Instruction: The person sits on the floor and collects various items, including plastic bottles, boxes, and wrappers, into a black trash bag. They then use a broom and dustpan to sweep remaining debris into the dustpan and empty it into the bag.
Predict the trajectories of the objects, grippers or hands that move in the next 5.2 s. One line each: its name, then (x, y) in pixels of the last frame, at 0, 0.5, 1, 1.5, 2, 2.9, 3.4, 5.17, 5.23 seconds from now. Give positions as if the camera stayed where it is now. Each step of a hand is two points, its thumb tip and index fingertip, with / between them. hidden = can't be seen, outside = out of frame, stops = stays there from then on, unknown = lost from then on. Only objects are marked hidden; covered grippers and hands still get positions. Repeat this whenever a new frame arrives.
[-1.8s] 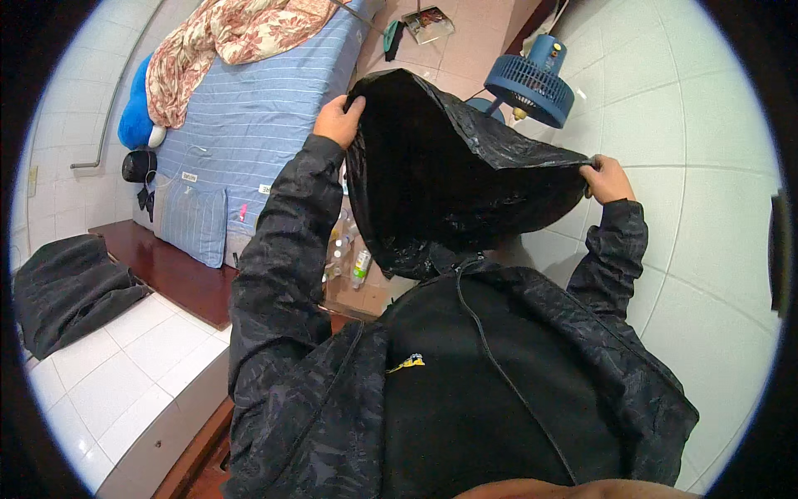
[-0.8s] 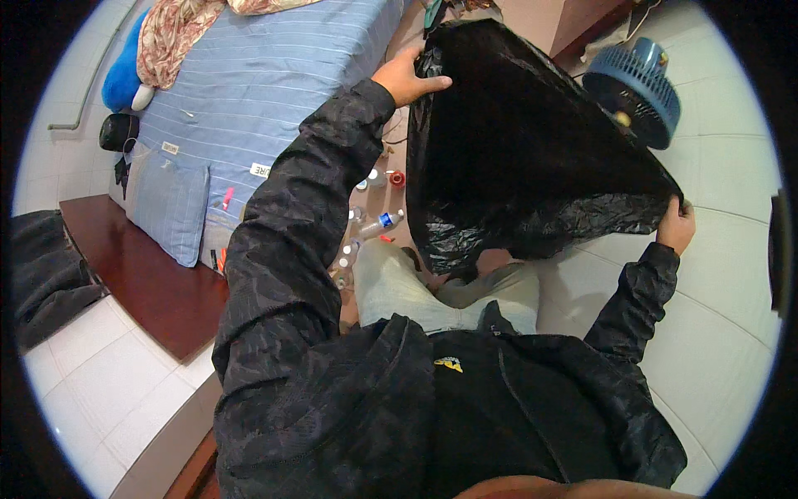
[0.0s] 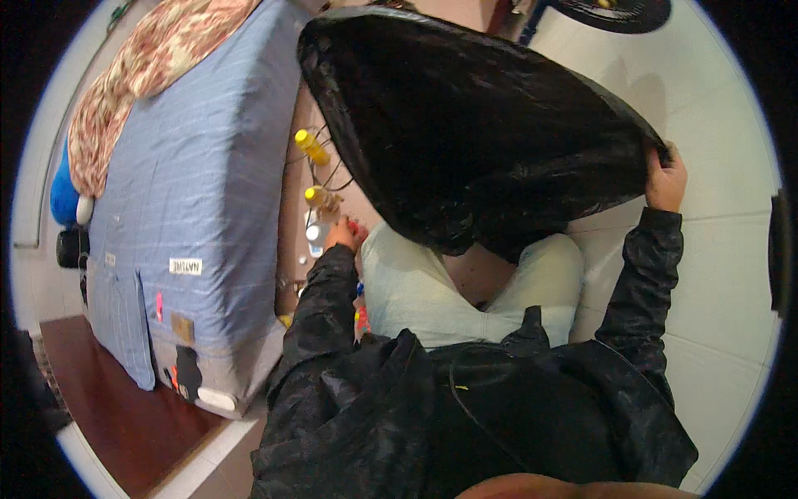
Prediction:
black trash bag: (468, 131) (488, 128) (507, 176) (512, 164) (502, 156) (514, 173) (503, 166) (513, 160) (513, 162)
red snack tube: (355, 232) (358, 175) (488, 173) stops
blue-label water bottle: hidden (314, 290) (314, 290) (301, 295) (384, 182) hidden hidden hidden hidden
blue-label water bottle: (341, 301) (341, 301) (341, 301) (341, 301) (341, 301) (350, 296) (340, 272) hidden hidden
left hand: (365, 230)/(350, 219) (324, 232)/(284, 176) (346, 255)/(325, 243) (296, 294)/(284, 290) (344, 192)/(331, 170) (345, 300)/(328, 288) (347, 282)/(332, 271) (319, 339)/(300, 333) (319, 339)/(301, 333)
right hand: (649, 143)/(649, 142) (636, 165)/(637, 169) (670, 179)/(668, 169) (649, 190)/(650, 181) (623, 196)/(624, 191) (622, 186)/(621, 178) (625, 196)/(623, 194) (634, 191)/(636, 190) (634, 191)/(637, 190)

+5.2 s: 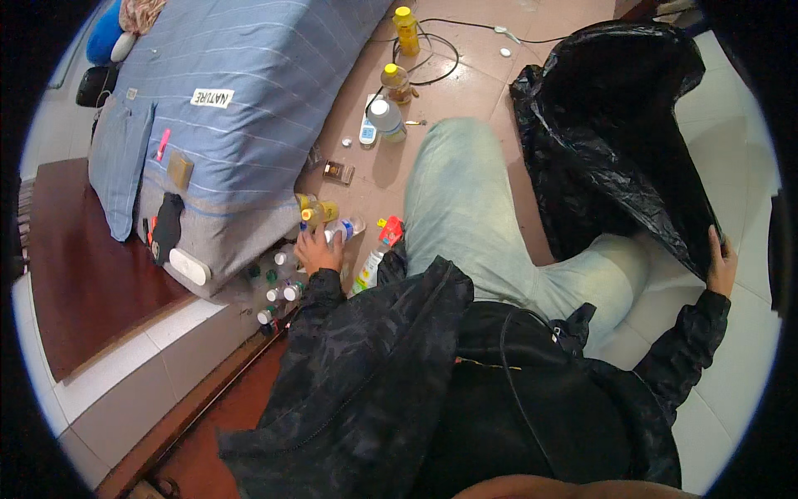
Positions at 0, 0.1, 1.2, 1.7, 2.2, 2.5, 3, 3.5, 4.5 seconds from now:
black trash bag: (617, 137) (617, 139) (626, 156) (618, 172) (626, 154) (625, 160) (614, 160) (628, 156) (608, 166)
blue-label water bottle: (344, 230) (344, 230) (585, 91) (602, 110) (615, 128) hidden hidden hidden hidden
small white bottle: hidden hidden (351, 232) (341, 245) (460, 118) (588, 159) stops
yellow-label drink bottle: (320, 212) (320, 212) (320, 212) (320, 212) (320, 212) (320, 212) (323, 214) (566, 140) (583, 175)
left hand: (336, 233)/(317, 219) (335, 233)/(317, 220) (553, 113)/(538, 89) (361, 245)/(332, 245) (488, 141)/(472, 110) (563, 213)/(559, 173) (327, 213)/(306, 210) (574, 144)/(567, 110) (294, 214)/(267, 216)
right hand: (714, 230)/(712, 233) (714, 230)/(712, 233) (708, 231)/(708, 238) (708, 238)/(709, 229) (693, 223)/(689, 240) (699, 229)/(697, 228) (699, 223)/(699, 225) (689, 217)/(687, 227) (698, 223)/(694, 227)

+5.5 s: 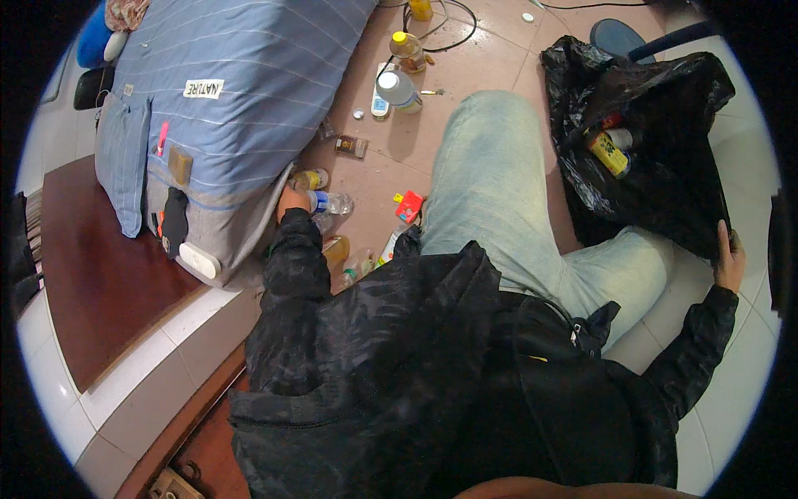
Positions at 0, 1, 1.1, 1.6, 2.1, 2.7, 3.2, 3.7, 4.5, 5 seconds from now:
black trash bag: (642, 143) (651, 146) (653, 151) (679, 140) (650, 143) (660, 141) (662, 129) (673, 132) (643, 144) (632, 144)
lemon water bottle: (309, 180) (527, 17) (584, 28) (652, 140) hidden hidden hidden hidden hidden hidden
blue-label water bottle: (328, 202) (487, 74) (559, 76) (651, 175) (601, 192) (569, 177) (574, 172) hidden hidden hidden
left hand: (299, 181)/(288, 179) outside outside (636, 146)/(641, 121) (472, 106)/(469, 94) (548, 180)/(544, 169) (555, 190)/(546, 172) (604, 152)/(594, 116) (444, 214)/(438, 211) (349, 281)/(317, 292)
right hand: (725, 224)/(721, 230) (719, 213)/(714, 223) (718, 211)/(712, 219) (714, 209)/(707, 219) (711, 210)/(703, 216) (708, 212)/(693, 221) (688, 201)/(677, 197) (698, 210)/(685, 207) (728, 209)/(738, 200) (720, 210)/(722, 209)

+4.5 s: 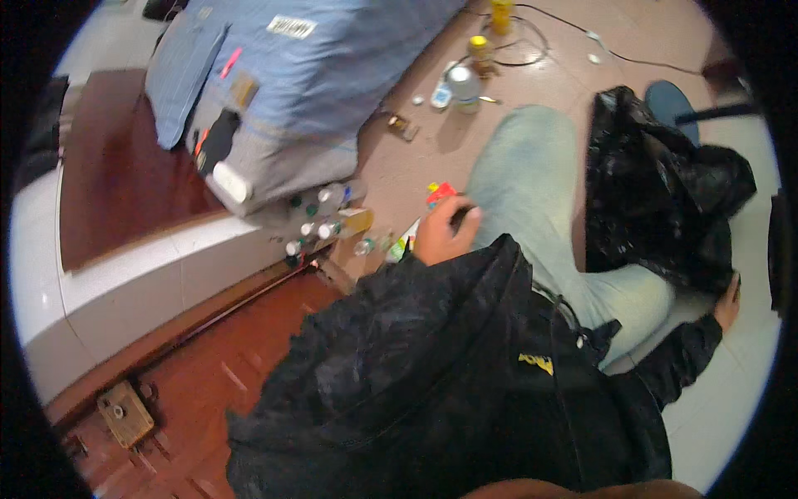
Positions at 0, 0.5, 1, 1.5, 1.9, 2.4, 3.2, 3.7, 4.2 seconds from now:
black trash bag: (661, 200) (651, 199) (650, 194) (649, 195) (646, 192) (649, 192) (699, 220) (704, 240) (675, 207)
white-capped bottle of yellow drink: (349, 223) (349, 223) (349, 223) (348, 239) (353, 235) (345, 220) (689, 244) (687, 195) (678, 224)
green-capped clear bottle: (372, 245) (372, 245) (372, 245) (366, 254) (366, 258) (362, 236) (664, 284) (681, 214) (670, 250)
left hand: (474, 211)/(468, 208) (360, 261)/(326, 264) (358, 250)/(313, 235) (356, 270)/(343, 241) (354, 270)/(349, 257) (353, 250)/(344, 231) (671, 269)/(688, 264) (669, 208)/(685, 203) (578, 170)/(580, 156)
right hand: (728, 273)/(739, 268) (721, 274)/(723, 276) (723, 274)/(724, 278) (723, 275)/(723, 276) (721, 274)/(723, 276) (710, 265)/(705, 265) (708, 269)/(694, 266) (720, 277)/(710, 265) (704, 268)/(690, 263)

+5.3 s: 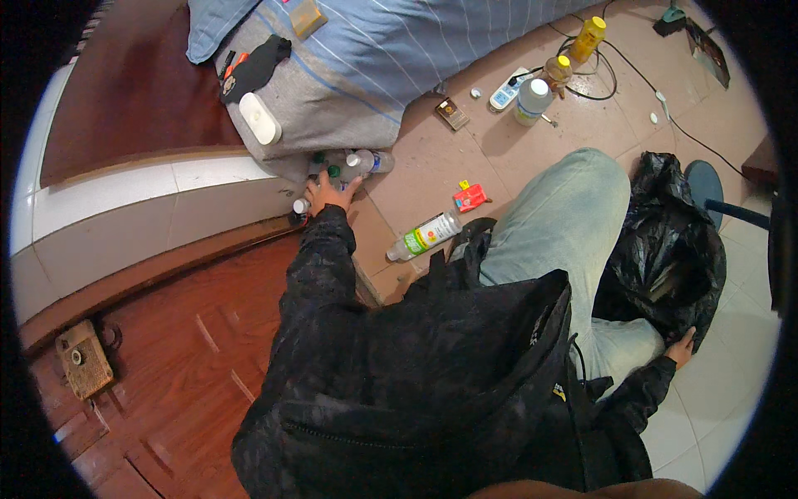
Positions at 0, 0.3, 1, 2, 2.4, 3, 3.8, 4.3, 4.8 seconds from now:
black trash bag: (661, 256) (665, 252) (666, 248) (664, 248) (664, 250) (671, 258) (681, 281) (681, 302) (700, 294)
blue-label water bottle: (370, 162) (370, 162) (373, 158) (380, 159) (380, 165) (399, 180) (704, 303) (690, 316) (661, 282)
green-capped water bottle: (335, 170) hidden hidden hidden hidden (365, 155) (723, 282) (712, 310) (699, 314)
blue-label water bottle: hidden hidden (330, 185) (354, 189) (362, 191) hidden hidden hidden hidden
left hand: (359, 181)/(321, 167) (367, 171)/(339, 157) (370, 154)/(341, 156) (365, 154)/(342, 147) (362, 168)/(344, 163) (367, 175)/(350, 162) (685, 252)/(707, 253) (694, 300)/(707, 294) (649, 290)/(658, 287)
right hand: (692, 325)/(690, 339) (692, 327)/(686, 334) (689, 323)/(685, 333) (687, 321)/(687, 331) (688, 320)/(685, 331) (688, 317)/(674, 321) (691, 326)/(681, 319) (692, 335)/(685, 325) (693, 352)/(689, 338)

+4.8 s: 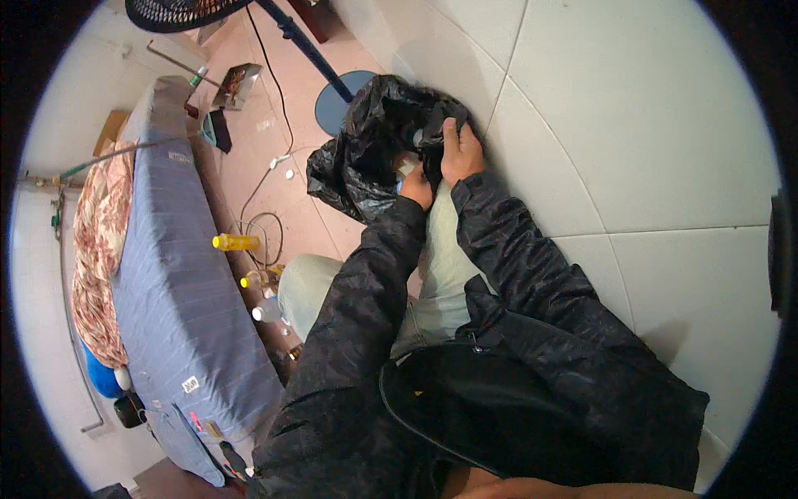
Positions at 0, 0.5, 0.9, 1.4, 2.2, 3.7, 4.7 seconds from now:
black trash bag: (380, 143) (381, 152) (383, 158) (386, 163) (325, 180) (429, 137) (422, 138)
blue-label water bottle: (407, 175) (387, 189) (387, 189) (387, 189) hidden hidden hidden
green-capped water bottle: (405, 131) (415, 149) (415, 149) (415, 149) hidden hidden hidden
green-capped water bottle: hidden hidden hidden hidden hidden (327, 428) (348, 436)
left hand: (428, 177)/(426, 164) (402, 210)/(377, 186) (360, 215)/(354, 215) (358, 210)/(346, 193) (190, 203)/(202, 183) (330, 426)/(326, 437) (341, 447)/(346, 457)
right hand: (450, 120)/(448, 122) (454, 119)/(453, 120) (453, 120)/(451, 117) (455, 121)/(457, 117) (469, 73)/(454, 77) (494, 81)/(490, 64) (477, 87)/(492, 78)

